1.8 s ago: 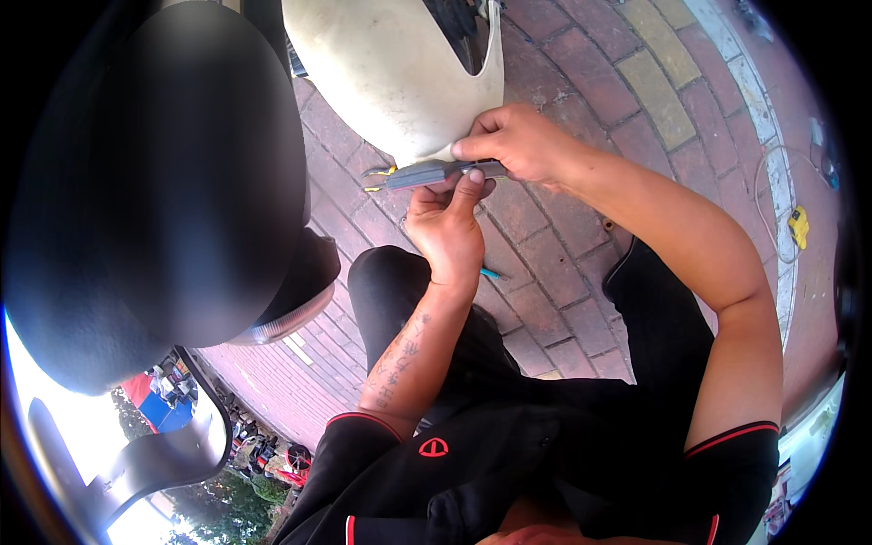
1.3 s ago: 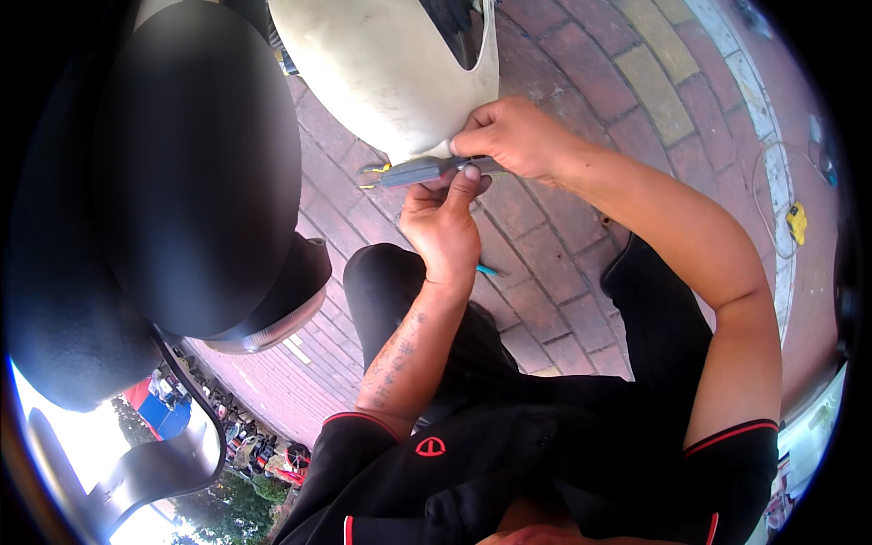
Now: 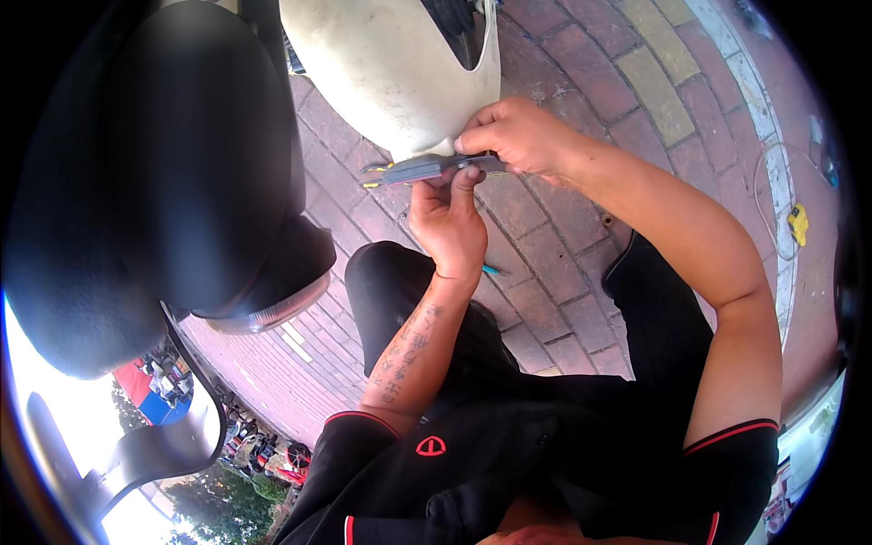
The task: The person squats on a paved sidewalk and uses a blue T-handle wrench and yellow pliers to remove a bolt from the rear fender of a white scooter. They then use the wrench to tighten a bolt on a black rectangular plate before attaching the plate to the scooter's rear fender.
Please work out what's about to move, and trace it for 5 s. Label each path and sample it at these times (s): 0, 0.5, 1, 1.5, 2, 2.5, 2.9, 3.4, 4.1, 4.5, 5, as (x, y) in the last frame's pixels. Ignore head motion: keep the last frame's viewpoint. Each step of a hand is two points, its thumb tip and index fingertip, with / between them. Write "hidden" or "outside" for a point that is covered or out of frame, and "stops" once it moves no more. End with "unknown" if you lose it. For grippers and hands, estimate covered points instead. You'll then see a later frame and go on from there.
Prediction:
black mud flap plate with neon lettering: (431, 168) (432, 168) (432, 167) (433, 169) (427, 180) (422, 187) (427, 187) (429, 167) (429, 168) (434, 168) (426, 173)
left hand: (469, 170)/(457, 166) (468, 169)/(458, 168) (467, 170)/(459, 167) (467, 171)/(458, 171) (463, 185)/(450, 180) (458, 192)/(451, 192) (458, 192)/(449, 195) (458, 167)/(449, 170) (461, 159)/(456, 162) stops
right hand: (459, 143)/(468, 154) (453, 143)/(464, 154) (461, 144)/(465, 153) (464, 146)/(466, 154) (451, 147)/(459, 163) (453, 159)/(464, 176) (456, 157)/(460, 172) (457, 141)/(464, 153) (455, 131)/(459, 140) (457, 135)/(461, 144) (459, 126)/(466, 137)

